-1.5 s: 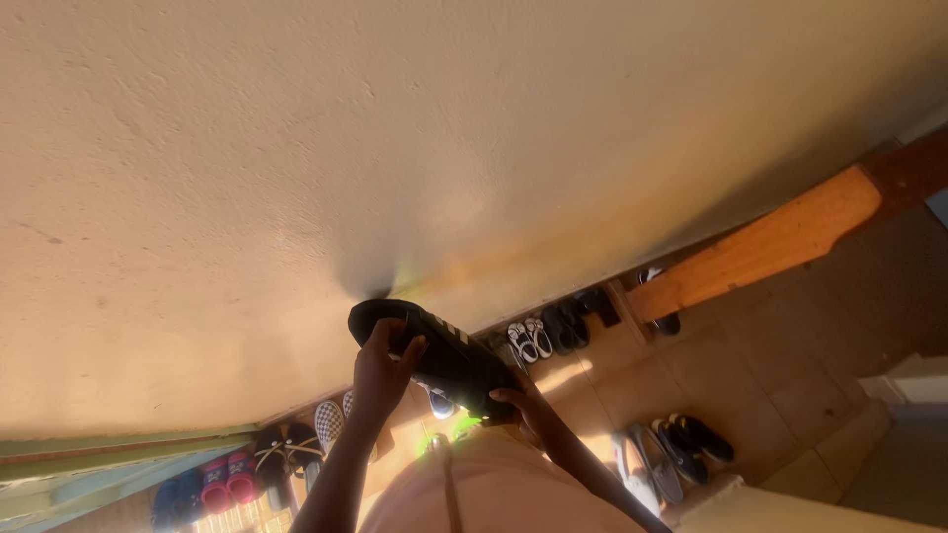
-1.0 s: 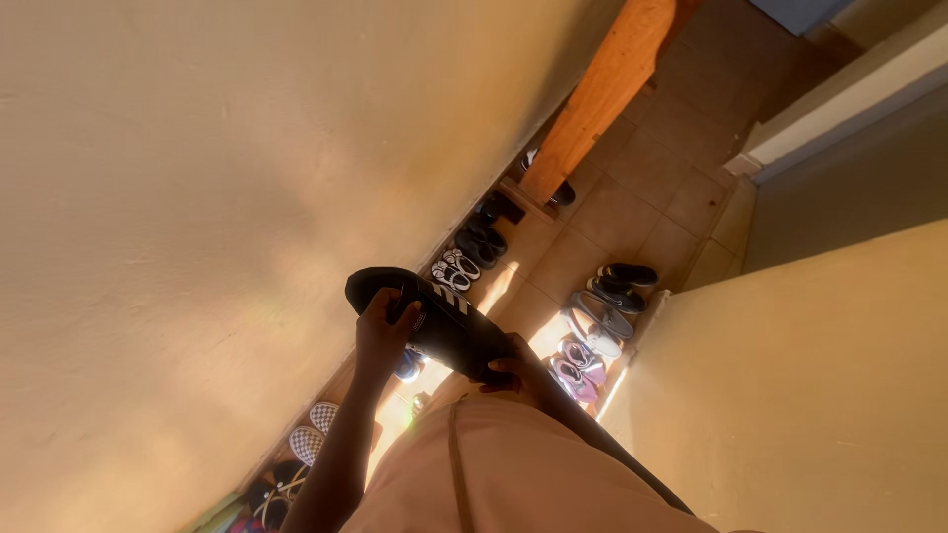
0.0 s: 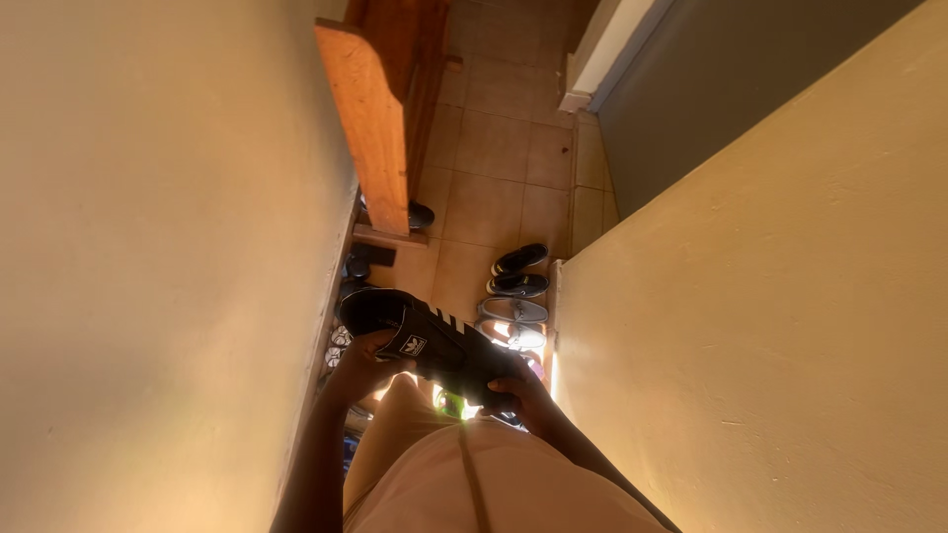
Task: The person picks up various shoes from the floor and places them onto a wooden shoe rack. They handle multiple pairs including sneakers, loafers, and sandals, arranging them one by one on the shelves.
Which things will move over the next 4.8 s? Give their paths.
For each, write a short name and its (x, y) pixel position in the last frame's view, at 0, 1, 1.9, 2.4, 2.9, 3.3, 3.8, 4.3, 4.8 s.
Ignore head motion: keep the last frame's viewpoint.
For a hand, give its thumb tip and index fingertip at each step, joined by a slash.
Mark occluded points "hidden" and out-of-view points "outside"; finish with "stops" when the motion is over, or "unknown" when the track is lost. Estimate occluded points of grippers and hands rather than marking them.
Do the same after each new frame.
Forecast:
black sneaker with white stripes: (431, 346) (526, 95) outside outside outside (434, 29) (411, 120) (392, 158) (379, 178)
left hand: (412, 364)/(414, 340) (491, 160)/(471, 120) (542, 62)/(532, 41) (540, 13)/outside (491, 22)/(470, 9) (459, 78)/(432, 77) (433, 150)/(421, 162) (414, 178)/(411, 191) (390, 188)/(384, 199)
right hand: (496, 384)/(492, 355) (556, 187)/(557, 175) (567, 89)/(570, 92) (567, 44)/(568, 52) (528, 47)/(526, 54) (478, 54)/(474, 60) (473, 136)/(462, 135) (446, 171)/(448, 169) (413, 185)/(414, 181)

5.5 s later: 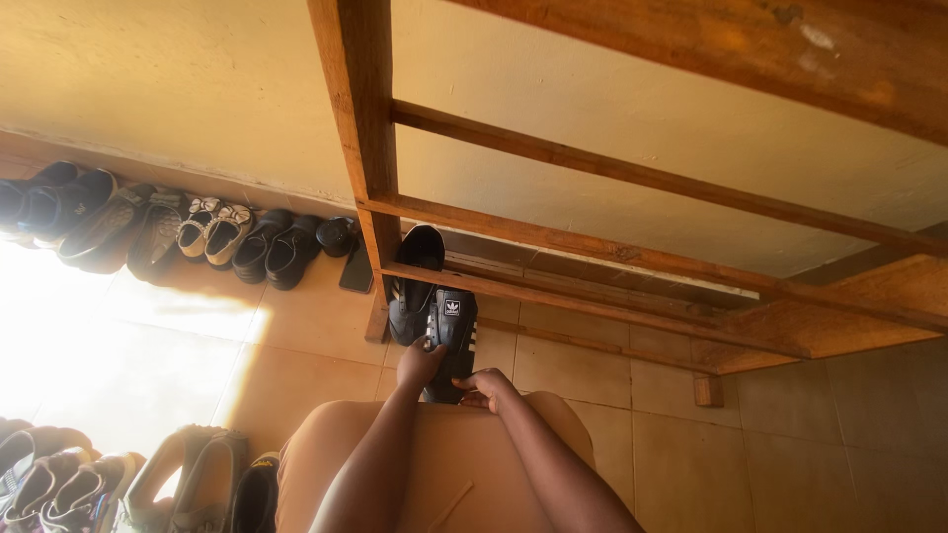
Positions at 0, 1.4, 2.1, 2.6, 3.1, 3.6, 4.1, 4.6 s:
black sneaker with white stripes: (450, 335) (465, 309) (441, 293) stops
left hand: (444, 347)/(424, 336) (456, 354)/(436, 327) (418, 368)/(424, 371) (290, 459)/(327, 431) outside/(54, 259) outside unknown
right hand: (454, 383)/(460, 386) (463, 359)/(474, 339) (478, 351)/(471, 354) (520, 417)/(455, 419) outside/(337, 2) unknown

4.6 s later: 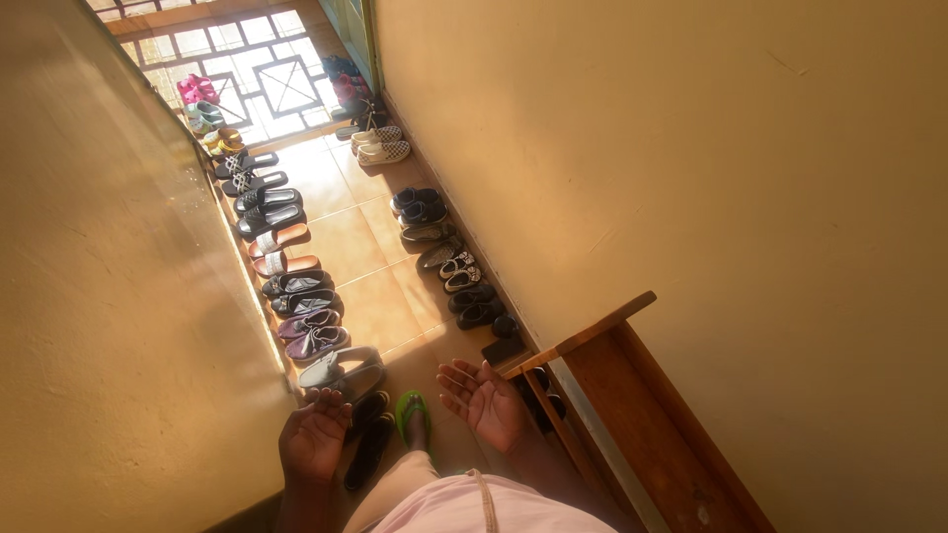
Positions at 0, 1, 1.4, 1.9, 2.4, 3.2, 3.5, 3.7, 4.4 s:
checkered slip-on shoe: (378, 138) (378, 138) (378, 138) (378, 138) (378, 138) (378, 138) (378, 138) (378, 138) (312, 166)
left hand: (308, 405)/(315, 393) (261, 267)/(277, 251) (234, 217)/(252, 206) (177, 181)/(187, 168) (182, 161)/(206, 157) (250, 142)/(260, 145) (267, 164)/(272, 168) (281, 184)/(282, 188) (299, 209)/(289, 207)
right hand: (489, 364)/(458, 363) (392, 212)/(374, 210) (336, 196)/(325, 191) (297, 158)/(284, 156) (301, 144)/(290, 144) (308, 128)/(301, 132) (315, 146)/(310, 149) (322, 166)/(319, 170) (334, 185)/(345, 189)

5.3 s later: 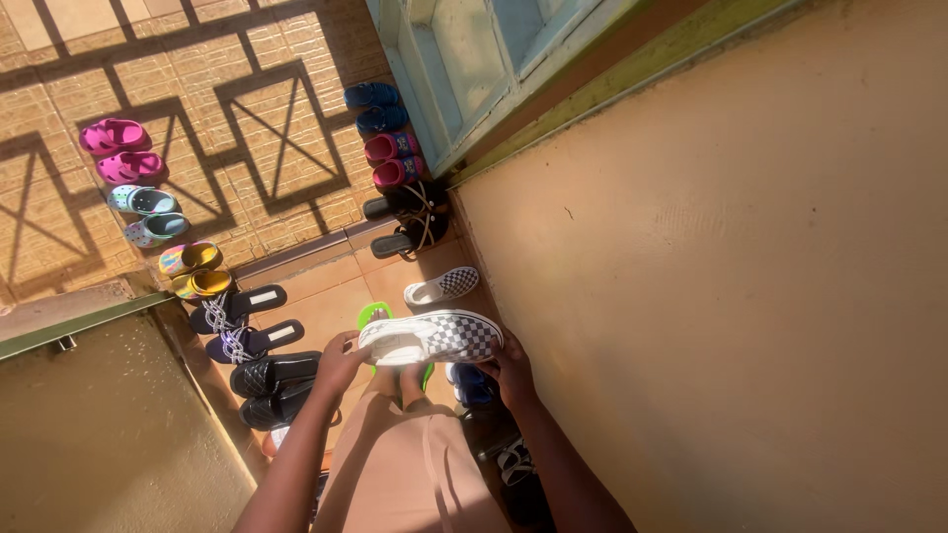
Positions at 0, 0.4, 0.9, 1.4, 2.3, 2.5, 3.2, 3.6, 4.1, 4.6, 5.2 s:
checkered slip-on shoe: (431, 339) (478, 392) (551, 438) (626, 504) outside outside outside outside outside outside outside
left hand: (368, 349)/(362, 333) (410, 367)/(413, 338) (494, 356)/(504, 331) (625, 395)/(638, 375) outside outside outside outside outside outside outside
right hand: (494, 338)/(492, 325) (546, 413)/(542, 391) (593, 495)/(579, 466) outside/(589, 522) outside outside outside outside outside outside outside

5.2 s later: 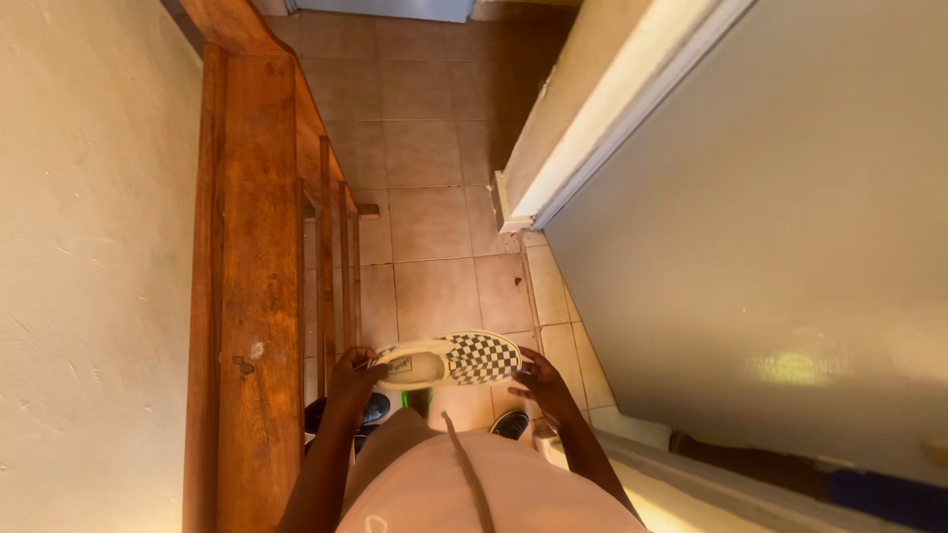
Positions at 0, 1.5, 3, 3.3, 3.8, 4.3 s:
checkered slip-on shoe: (446, 361) (345, 416) (267, 403) (263, 406) (262, 408) (248, 418)
left hand: (384, 369)/(377, 356) (362, 435)/(365, 428) (299, 410)/(284, 410) (294, 414)/(275, 419) (295, 410)/(271, 426) (290, 418)/(285, 415)
right hand: (516, 373)/(516, 352) (362, 401)/(359, 401) (283, 391)/(276, 384) (285, 395)/(282, 393) (285, 395)/(276, 396) (292, 397)/(287, 397)

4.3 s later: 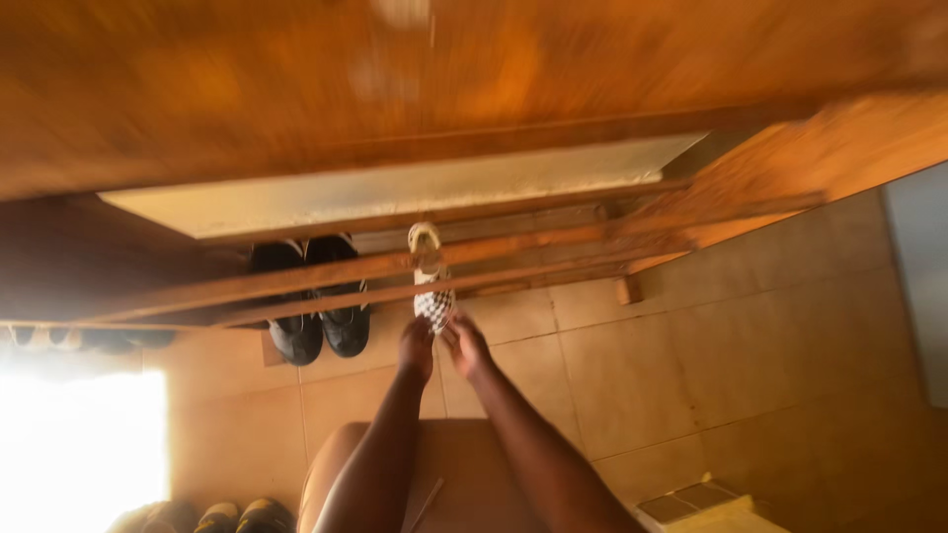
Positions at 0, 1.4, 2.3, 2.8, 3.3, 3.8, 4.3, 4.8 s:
right hand: (451, 311)/(447, 302) (311, 319)/(229, 301) unknown

